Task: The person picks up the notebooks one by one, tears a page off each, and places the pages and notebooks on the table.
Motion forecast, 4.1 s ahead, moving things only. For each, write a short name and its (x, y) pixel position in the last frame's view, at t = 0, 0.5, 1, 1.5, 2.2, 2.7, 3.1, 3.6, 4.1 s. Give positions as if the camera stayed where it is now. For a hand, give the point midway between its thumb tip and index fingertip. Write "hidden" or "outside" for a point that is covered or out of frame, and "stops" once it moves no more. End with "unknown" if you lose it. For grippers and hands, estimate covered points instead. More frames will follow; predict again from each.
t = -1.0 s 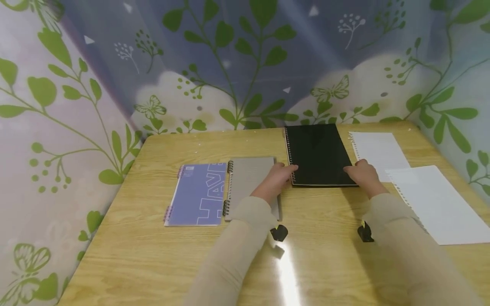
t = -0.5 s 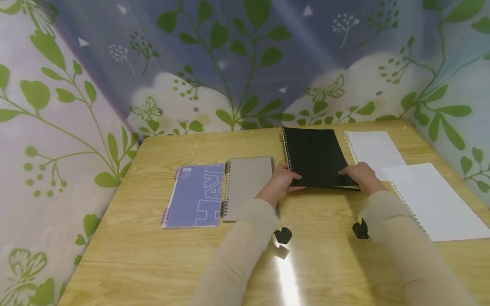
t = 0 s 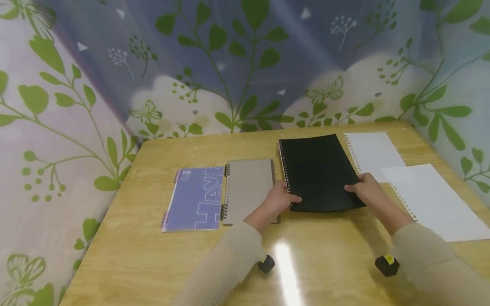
black spiral notebook: (318, 173) (320, 188) (320, 188) (319, 185) (305, 189) (293, 186) (286, 181) stops
white lined notebook page: hidden hidden hidden (318, 190) (318, 190) (318, 190) (314, 179) stops
left hand: (293, 189) (298, 205) (297, 205) (291, 175) (276, 148) (239, 166) (229, 171) (239, 172) (276, 175)

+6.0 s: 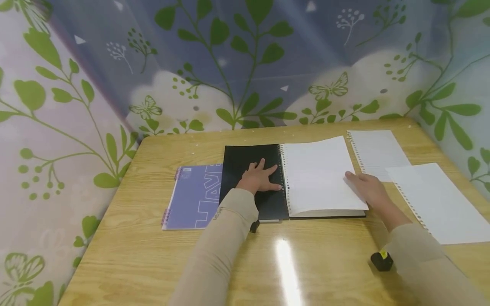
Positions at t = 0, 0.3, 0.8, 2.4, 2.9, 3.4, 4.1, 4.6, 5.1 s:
black spiral notebook: (287, 181) (287, 181) hidden (287, 181) (287, 181) (287, 180) (300, 180) (312, 177) (320, 175)
white lined notebook page: (320, 176) (323, 181) hidden hidden (418, 242) stops
right hand: (344, 177) (351, 191) unknown

